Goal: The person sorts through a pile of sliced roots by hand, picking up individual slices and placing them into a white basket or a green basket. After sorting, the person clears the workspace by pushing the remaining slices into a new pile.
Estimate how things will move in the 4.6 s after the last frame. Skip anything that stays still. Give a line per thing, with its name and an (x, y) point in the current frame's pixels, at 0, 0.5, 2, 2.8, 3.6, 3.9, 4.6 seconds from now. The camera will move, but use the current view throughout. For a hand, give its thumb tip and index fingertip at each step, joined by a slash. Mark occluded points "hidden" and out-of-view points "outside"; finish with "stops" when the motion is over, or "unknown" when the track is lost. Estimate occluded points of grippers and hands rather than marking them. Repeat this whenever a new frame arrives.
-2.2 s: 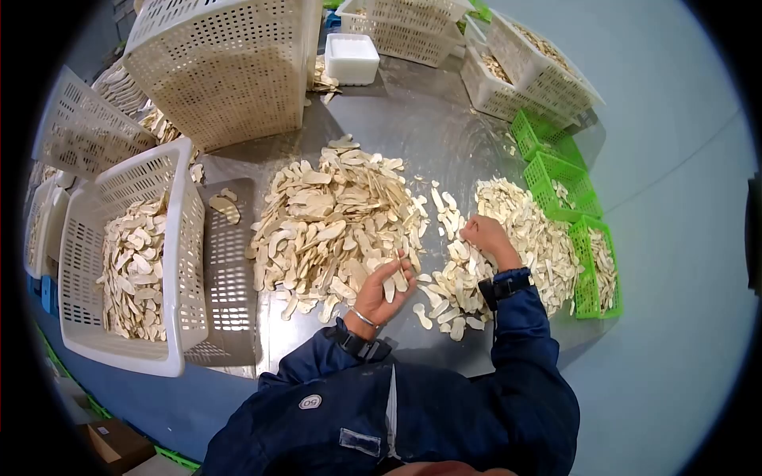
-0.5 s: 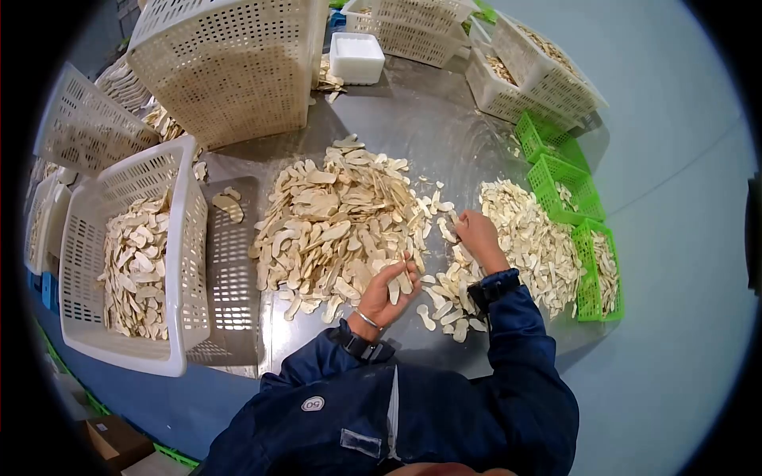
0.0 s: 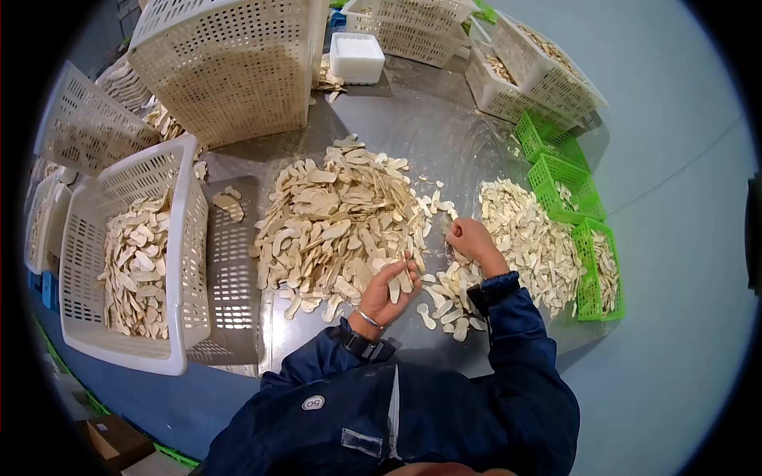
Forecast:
handful of pale root slices: (399, 286) (401, 288) (402, 288) (391, 270) (395, 269) (405, 285) (404, 290)
left hand: (401, 263)/(408, 255) (405, 266)/(411, 258) (413, 269)/(412, 264) stops
right hand: (448, 238)/(456, 236) (425, 271)/(436, 237) (419, 276)/(421, 266) (427, 271)/(428, 266) (428, 273)/(433, 272) (419, 279)/(420, 275) (464, 256)/(468, 243)

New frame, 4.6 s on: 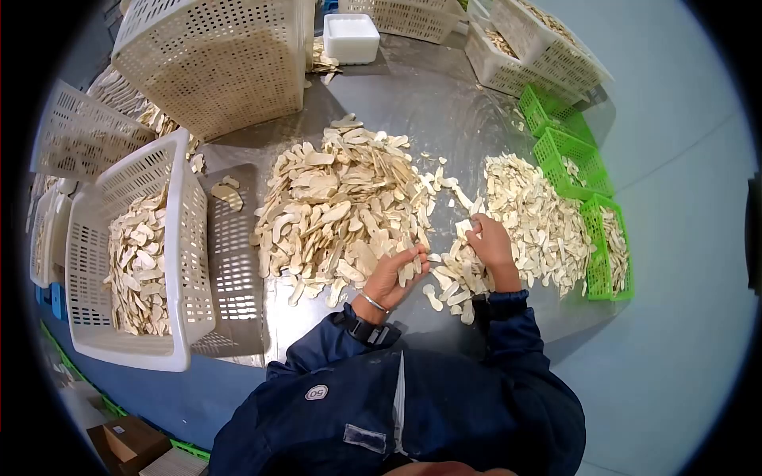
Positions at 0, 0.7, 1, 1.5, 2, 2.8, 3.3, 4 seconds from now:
small pale root slice: (469, 226) (472, 223) (487, 225) (493, 230) (593, 211) hidden hidden hidden
right hand: (470, 234)/(474, 221) (469, 233)/(479, 214) (488, 223)/(486, 217) (496, 224)/(494, 224) (592, 218)/(586, 220) (414, 180)/(414, 168) (431, 180)/(432, 180) (401, 167)/(406, 147)

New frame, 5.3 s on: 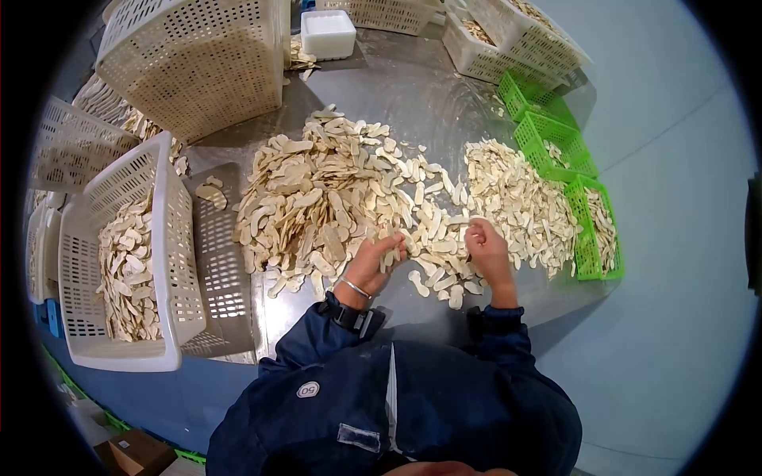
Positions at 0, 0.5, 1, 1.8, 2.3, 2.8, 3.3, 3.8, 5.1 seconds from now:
handful of pale root slices: (389, 258) (391, 258) (400, 266) (399, 245) (399, 245) (400, 244) (401, 245) (401, 245) (395, 260)
long pale root slice: hidden (445, 242) (428, 233) (422, 242) (419, 238) (421, 239) (422, 241) (421, 240) hidden
left hand: (398, 236)/(400, 233) (400, 237)/(403, 234) (413, 254)/(421, 236) (416, 255)/(420, 249) (414, 254)/(418, 245) (415, 255)/(419, 246) (416, 254)/(418, 251) (415, 253)/(419, 251) (399, 241)/(407, 232)
right hand: (469, 235)/(473, 224) (448, 248)/(452, 237) (432, 239)/(432, 238) (430, 240)/(429, 241) (427, 247)/(427, 248) (429, 247)/(427, 249) (429, 246)/(427, 250) (435, 239)/(434, 244) (459, 222)/(461, 217)

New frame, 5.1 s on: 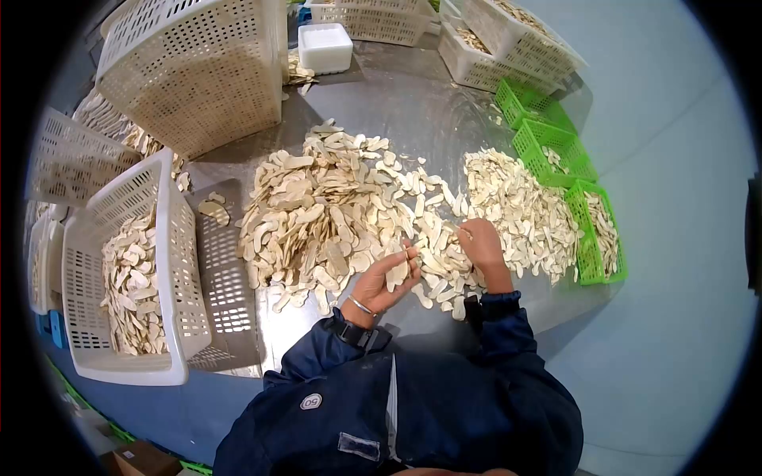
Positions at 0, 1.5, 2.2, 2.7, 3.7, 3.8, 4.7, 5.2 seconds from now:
left hand: (401, 255)/(409, 245) (398, 255)/(406, 245) (149, 254)/(172, 213) (300, 255)/(320, 244) (351, 260)/(370, 252) (351, 262)/(368, 254) (360, 274)/(378, 264) (362, 273)/(379, 263)
right hand: (460, 233)/(462, 228) (576, 249)/(550, 261) outside/(553, 460) (596, 452)/(565, 435) (595, 408)/(572, 413) (595, 411)/(572, 414) (564, 425)/(555, 435) (564, 416)/(551, 419)

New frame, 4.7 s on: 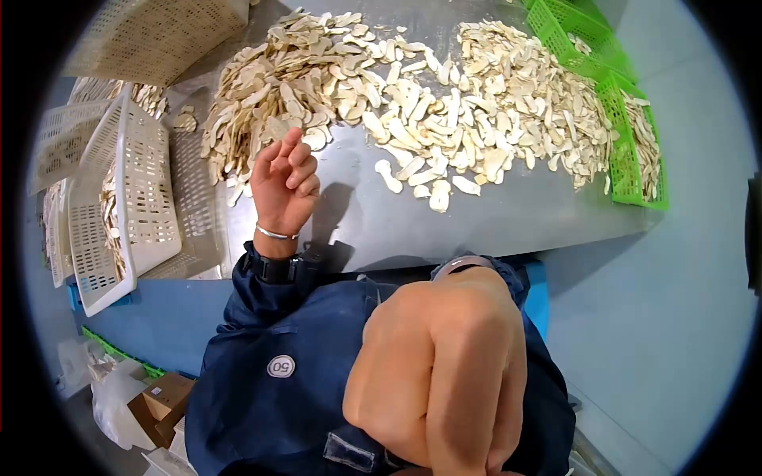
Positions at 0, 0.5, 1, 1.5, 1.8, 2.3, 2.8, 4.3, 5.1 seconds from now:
left hand: (277, 143)/(298, 129) (283, 143)/(304, 129) (284, 143)/(302, 131) (288, 145)/(307, 131) (311, 124)/(326, 117) (357, 122)/(369, 120) (373, 137)/(387, 134) (365, 129)/(369, 128) (348, 121)/(363, 116)
right hand: (493, 459)/(456, 474) (495, 443)/(457, 441) (421, 440)/(427, 406) (375, 326)/(405, 306) (380, 123)/(395, 120) (395, 122)/(408, 126) (382, 128)/(395, 133) (422, 114)/(439, 119) (414, 102)/(424, 105)

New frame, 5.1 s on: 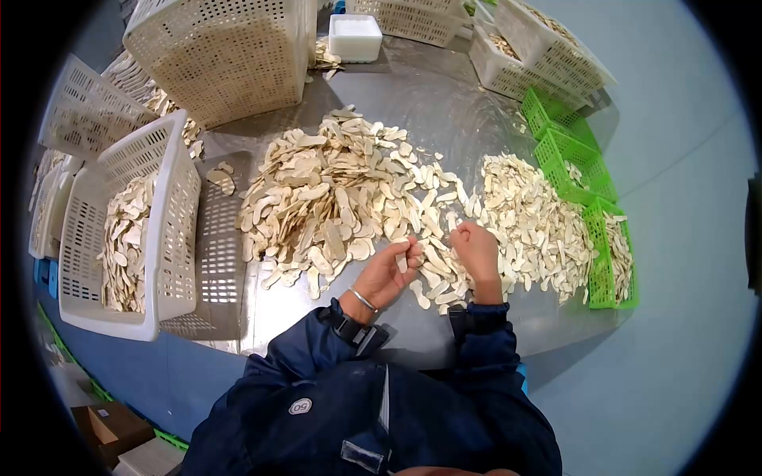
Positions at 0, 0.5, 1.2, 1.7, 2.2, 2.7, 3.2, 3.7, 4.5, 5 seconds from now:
small bunch of pale root slices: (402, 261) (398, 264) (391, 258) stops
flat oblong root slice: hidden hidden hidden hidden (436, 245) (413, 223) hidden hidden hidden hidden
narrow pale root slice: hidden hidden hidden hidden hidden hidden hidden (420, 228) (415, 224) (401, 225)
left hand: (401, 244)/(412, 240) (404, 241)/(415, 239) (394, 237)/(404, 237) (396, 237)/(404, 237) (394, 238)/(402, 236) (393, 233)/(399, 237) (390, 233)/(392, 233) (390, 234)/(394, 233) (394, 234)/(406, 236) (392, 230)/(390, 239)
right hand: (451, 234)/(456, 236) (446, 235)/(452, 234) (437, 265)/(446, 255) (448, 237)/(456, 235) (440, 257)/(450, 253) (415, 231)/(423, 214) (452, 218)/(452, 206) (429, 239)/(432, 228) (419, 232)/(428, 224) (403, 217)/(414, 208)

